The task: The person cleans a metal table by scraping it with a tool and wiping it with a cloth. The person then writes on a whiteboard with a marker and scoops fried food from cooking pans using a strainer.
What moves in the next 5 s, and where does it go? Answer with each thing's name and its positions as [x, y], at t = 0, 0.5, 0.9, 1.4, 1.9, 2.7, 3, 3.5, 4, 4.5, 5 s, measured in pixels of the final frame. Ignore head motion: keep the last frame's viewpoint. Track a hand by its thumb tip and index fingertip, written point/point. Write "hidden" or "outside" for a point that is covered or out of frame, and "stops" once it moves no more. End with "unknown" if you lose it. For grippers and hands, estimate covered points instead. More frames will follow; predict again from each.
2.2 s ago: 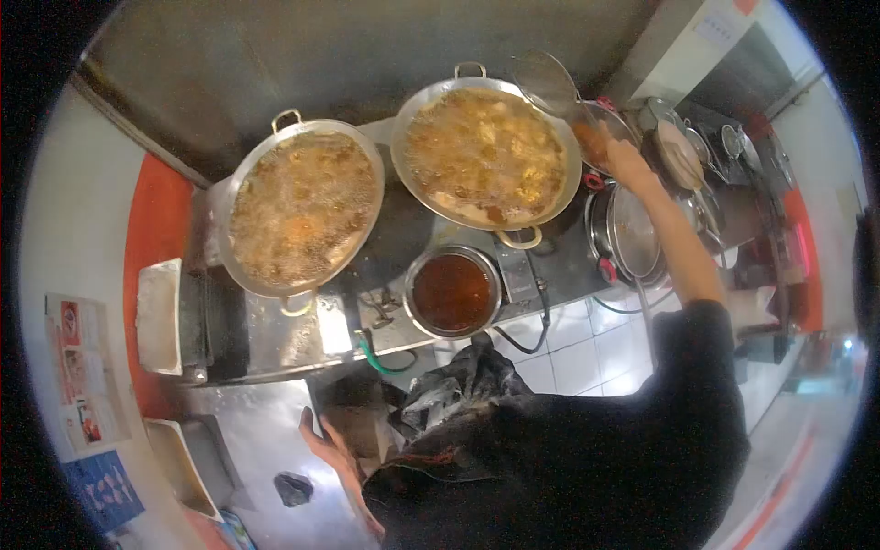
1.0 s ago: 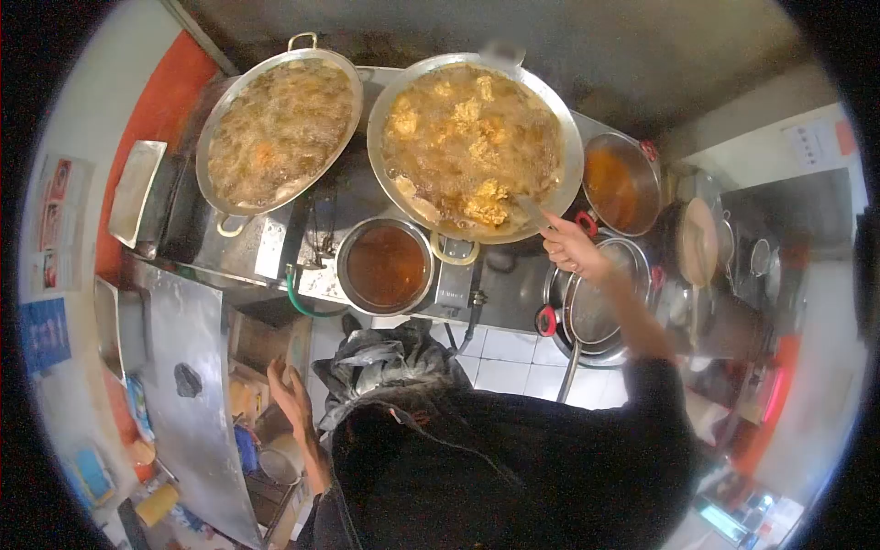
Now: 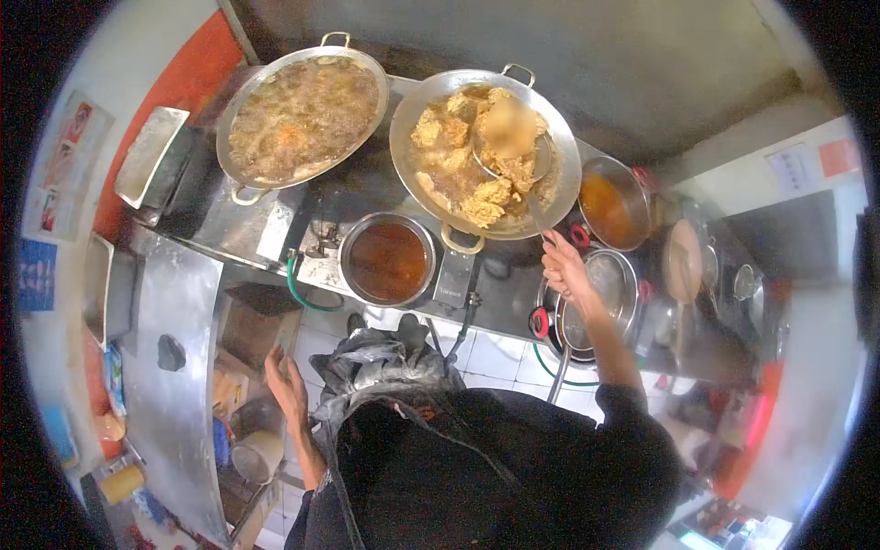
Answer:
long-handled metal mesh skimmer: [506, 154] [526, 159] [489, 144] [507, 150] [504, 148] [541, 160] [540, 161] [536, 144] [562, 119] [555, 154] [517, 206]
left hand: [288, 360]/[278, 347] [286, 345]/[277, 331] [283, 339]/[273, 325] [281, 333]/[274, 321] [276, 323]/[268, 309] [278, 313]/[272, 297] [275, 316]/[269, 300] [273, 326]/[266, 312] [274, 329]/[267, 315] [286, 329]/[278, 315] [291, 333]/[282, 319]
right hand: [546, 243]/[543, 231] [570, 258]/[566, 244] [531, 241]/[527, 229] [526, 239]/[526, 227] [525, 244]/[524, 228] [555, 263]/[560, 247] [564, 268]/[572, 249] [572, 253]/[582, 227] [606, 231]/[616, 204] [596, 231]/[595, 212] [542, 235]/[536, 227]

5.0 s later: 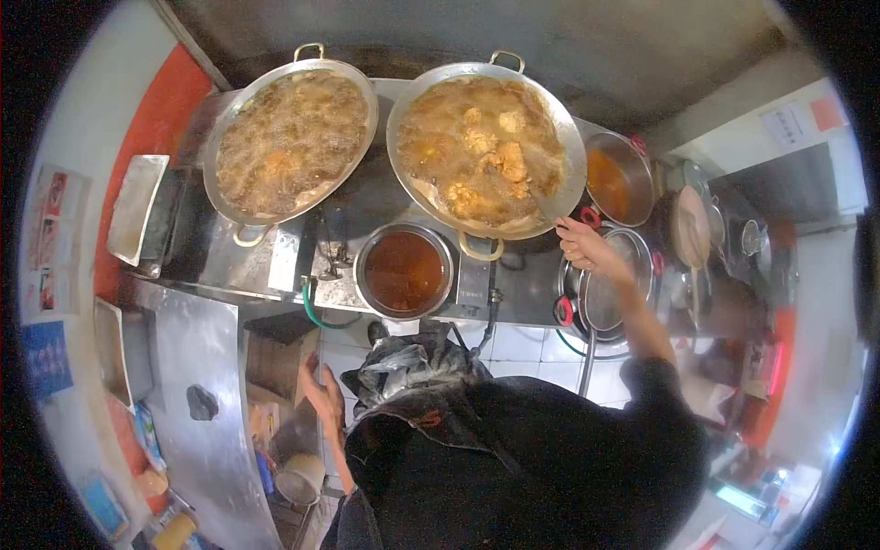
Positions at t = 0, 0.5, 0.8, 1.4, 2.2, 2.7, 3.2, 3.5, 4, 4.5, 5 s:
long-handled metal mesh skimmer: [531, 203] [520, 187] [527, 167] [554, 158] [573, 107] [505, 135] [573, 118] [552, 145] [508, 99] [443, 104] [455, 149]
left hand: [323, 367]/[311, 354] [322, 374]/[311, 362] [323, 370]/[311, 359] [324, 358]/[315, 344] [305, 350]/[295, 334] [299, 353]/[290, 339] [293, 356]/[284, 343] [290, 364]/[281, 350] [289, 363]/[281, 349] [295, 370]/[286, 357] [319, 390]/[306, 379]
right hand: [560, 231]/[552, 222] [545, 226]/[539, 216] [558, 237]/[552, 226] [575, 247]/[572, 234] [595, 233]/[603, 212] [555, 283]/[565, 249] [596, 225]/[602, 204] [576, 257]/[577, 229] [552, 239]/[558, 213] [505, 253]/[506, 226] [525, 301]/[527, 270]

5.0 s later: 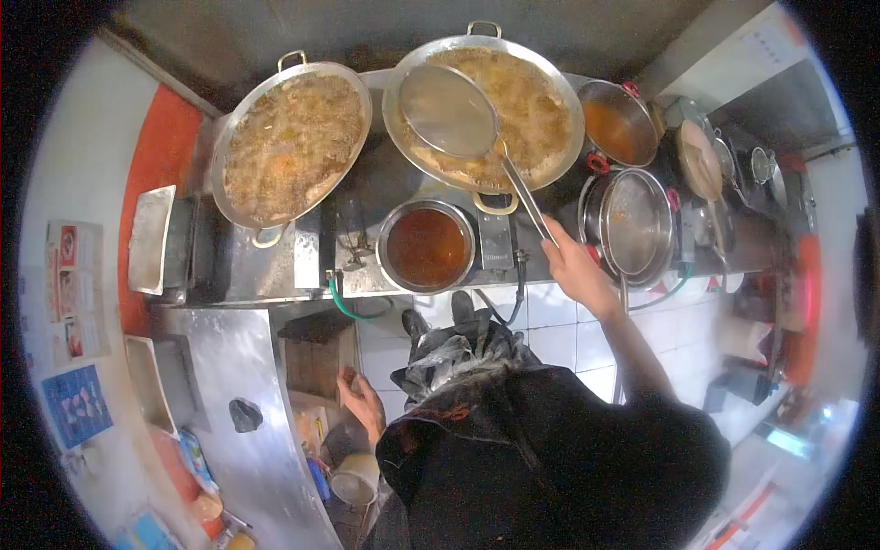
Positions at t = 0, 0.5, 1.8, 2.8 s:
long-handled metal mesh skimmer: [451, 114] [518, 118] [480, 298] hidden
left hand: [359, 376]/[345, 367] [384, 404]/[372, 396] [505, 450]/[501, 444] [691, 462]/[690, 459]
right hand: [547, 241]/[543, 212] [546, 289]/[547, 262] [589, 474]/[592, 467] [611, 504]/[601, 504]

